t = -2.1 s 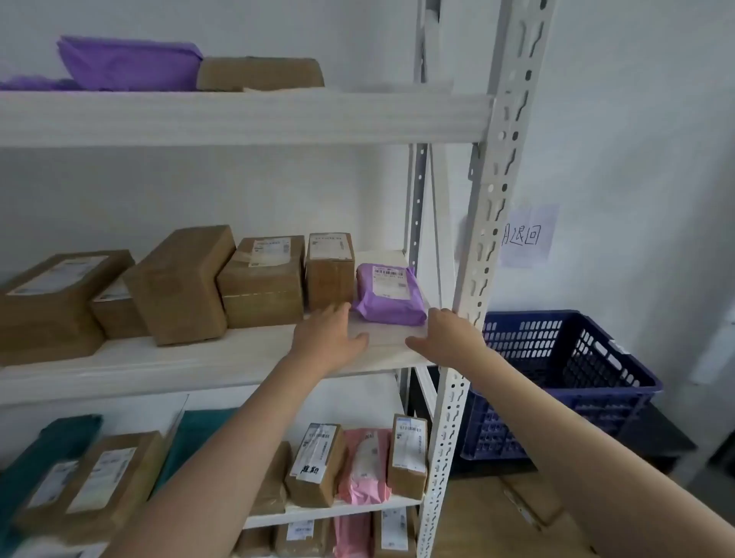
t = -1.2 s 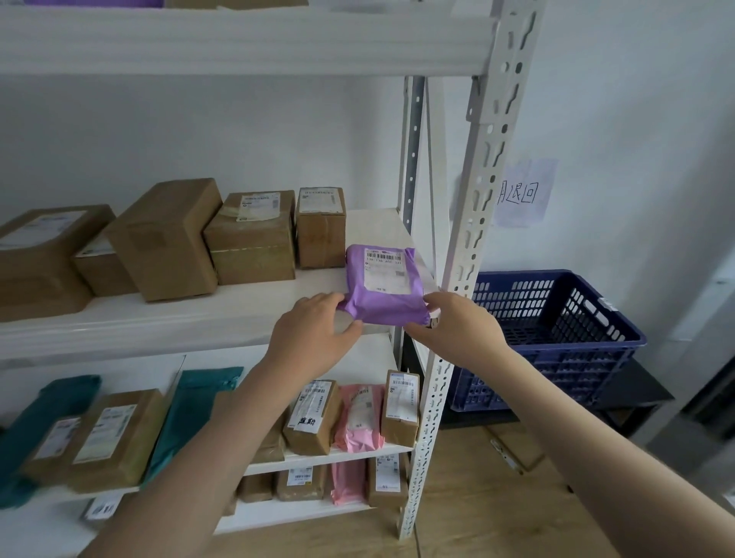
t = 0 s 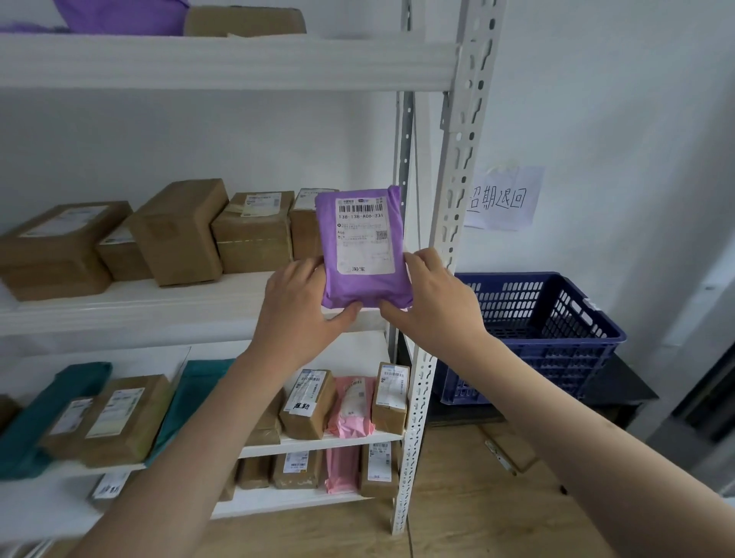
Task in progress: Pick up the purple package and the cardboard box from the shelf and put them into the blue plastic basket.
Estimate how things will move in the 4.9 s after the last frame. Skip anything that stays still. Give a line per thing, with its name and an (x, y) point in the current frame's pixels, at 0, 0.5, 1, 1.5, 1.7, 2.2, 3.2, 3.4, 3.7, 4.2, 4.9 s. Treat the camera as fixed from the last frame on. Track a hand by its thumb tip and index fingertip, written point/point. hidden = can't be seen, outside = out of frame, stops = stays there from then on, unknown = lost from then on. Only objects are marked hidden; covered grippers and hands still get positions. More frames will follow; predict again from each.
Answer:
purple package with white label: (363, 247) (396, 276) (384, 272) (383, 251) (380, 251) (376, 242) (369, 242) stops
narrow cardboard box with yellow sticker: (305, 222) (305, 222) (305, 222) (305, 222) (305, 222) (305, 222) (314, 220) (310, 226) (302, 247) (307, 239) (293, 212)
left hand: (359, 302)/(333, 275) (391, 323)/(367, 297) (381, 299)/(362, 293) (379, 270)/(362, 273) (368, 272)/(351, 265) (317, 268)/(297, 260) (315, 256)/(298, 237) (311, 263)/(297, 257) (293, 278)/(282, 266) (306, 274)/(292, 246) (289, 272)/(265, 232)
right hand: (378, 297)/(406, 271) (406, 315)/(426, 296) (393, 301)/(411, 299) (403, 279)/(419, 278) (397, 274)/(414, 269) (341, 258)/(350, 256) (325, 255)/(343, 244) (324, 261)/(342, 255) (319, 279)/(336, 273) (303, 271)/(327, 246) (310, 267)/(325, 212)

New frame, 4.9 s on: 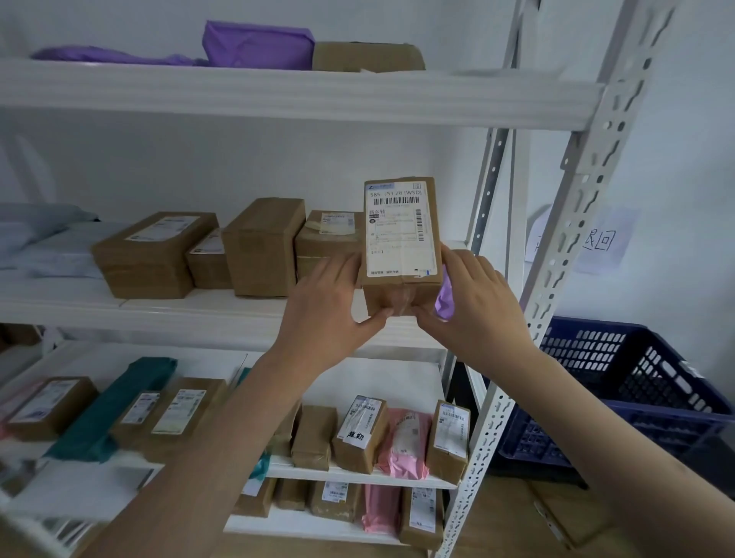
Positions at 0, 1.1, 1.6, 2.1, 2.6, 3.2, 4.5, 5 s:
narrow cardboard box with yellow sticker: (402, 245) (397, 278) (412, 266) (420, 268) (420, 257) stops
wide cardboard box with yellowish tape: (330, 238) (330, 238) (330, 238) (330, 238) (330, 238) (330, 238) (339, 268) (340, 276)
left hand: (390, 306)/(368, 262) (384, 310)/(376, 274) (404, 290)/(394, 262) (405, 292)/(395, 272) (311, 283)/(299, 265) (316, 280)/(302, 256) (317, 292)/(313, 264) (314, 300)/(310, 264)
right hand: (414, 304)/(433, 247) (397, 311)/(414, 274) (411, 290)/(426, 274) (428, 291)/(439, 266) (342, 278)/(356, 257) (338, 282)/(360, 266) (348, 291)/(368, 265) (348, 299)/(364, 269)

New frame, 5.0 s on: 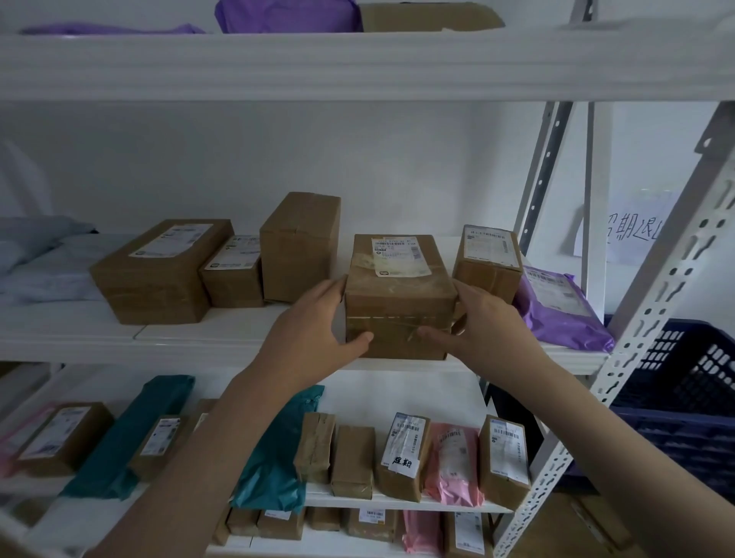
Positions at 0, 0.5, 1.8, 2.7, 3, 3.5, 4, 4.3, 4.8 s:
wide cardboard box with yellowish tape: (397, 295) (399, 238) (403, 300) (412, 276) stops
tall cardboard box with handwritten sticker: (301, 246) (301, 246) (301, 246) (301, 246) (301, 246) (301, 246) (299, 246) (298, 264) (316, 279)
left hand: (375, 329)/(366, 283) (368, 322)/(334, 252) (377, 341)/(363, 289) (385, 306)/(371, 305) (330, 317)/(325, 301) (252, 278)/(246, 260) (278, 266)/(265, 267) (274, 296)/(272, 295) (283, 297)/(275, 247)
right hand: (417, 326)/(431, 286) (427, 318)/(455, 247) (421, 341)/(440, 288) (431, 353)/(434, 339) (358, 344)/(367, 325) (297, 294)/(334, 261) (300, 281)/(328, 257) (303, 301)/(330, 274) (334, 314)/(357, 290)

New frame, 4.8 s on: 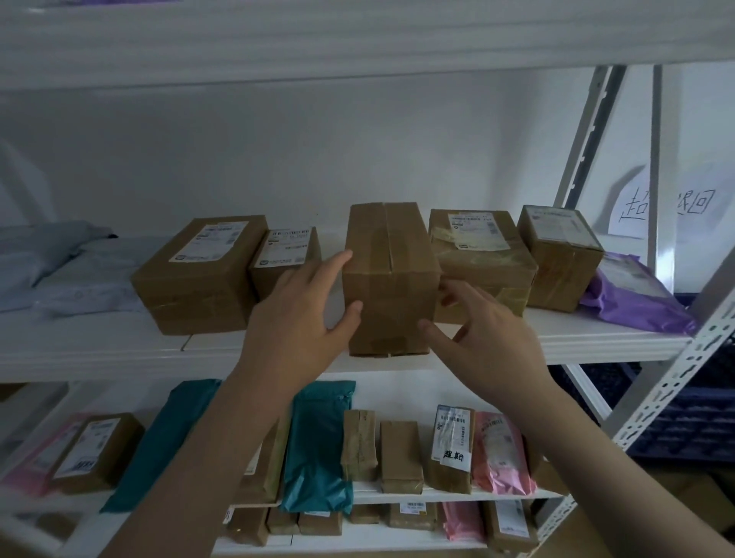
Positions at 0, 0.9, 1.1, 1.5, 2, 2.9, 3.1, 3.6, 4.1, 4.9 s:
tall cardboard box with handwritten sticker: (390, 277) (368, 288) (374, 288) (373, 286) (371, 267) (366, 263) (358, 238) (360, 255) (361, 255) (437, 290)
left hand: (361, 299)/(345, 244) (335, 340)/(320, 314) (338, 339)/(324, 318) (338, 312)/(321, 265) (325, 318)/(313, 287) (364, 311)/(339, 268) (354, 315)/(330, 264) (350, 334)/(318, 262) (339, 346)/(310, 275) (411, 419)/(372, 307)
right hand: (419, 315)/(433, 287) (405, 350)/(419, 309) (416, 355)/(427, 326) (415, 364)/(417, 369) (415, 314)/(420, 303) (376, 293)/(395, 250) (379, 303)/(403, 238) (367, 330)/(405, 235) (367, 341)/(403, 258) (447, 418)/(496, 334)

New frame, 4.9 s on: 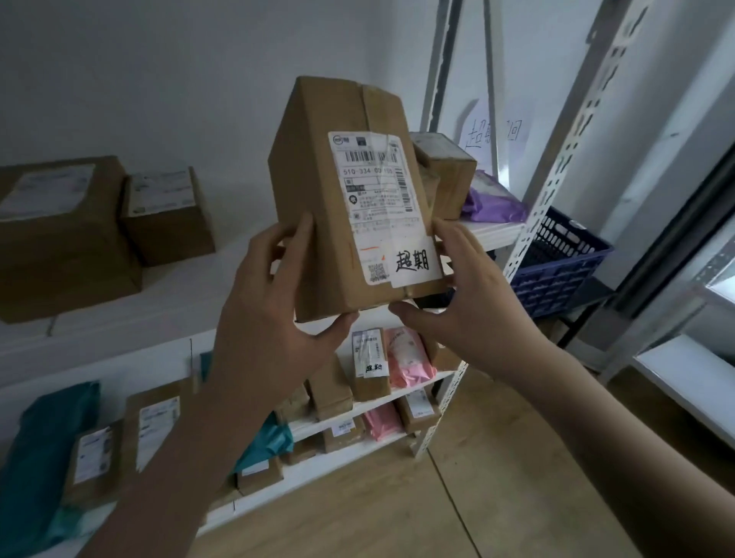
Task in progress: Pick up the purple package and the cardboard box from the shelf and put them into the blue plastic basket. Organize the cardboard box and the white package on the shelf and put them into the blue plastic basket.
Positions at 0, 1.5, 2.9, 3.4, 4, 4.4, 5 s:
tall cardboard box with handwritten sticker: (357, 198) (638, 226) (512, 269) (510, 283) (515, 272) (515, 252) (515, 252)
left hand: (359, 313)/(301, 221) (674, 259)/(656, 206) (549, 253)/(533, 237) (545, 263)/(528, 252) (556, 249)/(538, 237) (563, 215)/(549, 202) (591, 233)/(570, 213)
right hand: (390, 301)/(415, 224) (697, 259)/outside (557, 248)/(558, 233) (557, 262)/(553, 250) (560, 248)/(556, 237) (573, 206)/(564, 197) (597, 229)/(576, 210)

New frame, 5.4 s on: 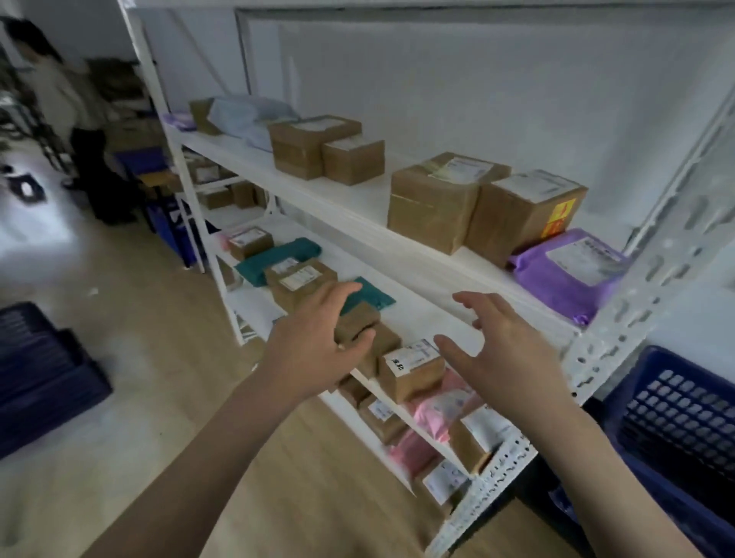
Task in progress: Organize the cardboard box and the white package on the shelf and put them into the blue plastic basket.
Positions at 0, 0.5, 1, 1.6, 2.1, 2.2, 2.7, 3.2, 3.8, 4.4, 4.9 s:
small cardboard box with large white label: (354, 159) (354, 159) (354, 159) (354, 159) (354, 159) (358, 162) (362, 177) (383, 153) (387, 136) (389, 195) (416, 199)
left hand: (373, 327)/(362, 281) (290, 217)/(283, 198) (312, 180)/(311, 162) (311, 169)/(320, 155) (310, 160)/(318, 140) (316, 161)/(323, 142) (313, 170)/(324, 155) (336, 158)/(345, 123) (331, 150)/(337, 114) (348, 193)/(360, 166) (368, 195)/(377, 173)
right hand: (437, 338)/(451, 297) (318, 215)/(333, 191) (327, 187)/(342, 172) (334, 185)/(356, 172) (333, 180)/(360, 170) (331, 172)/(360, 164) (331, 180)/(355, 174) (344, 162)/(367, 140) (339, 151)/(365, 121) (329, 197)/(368, 171) (318, 216)/(344, 207)

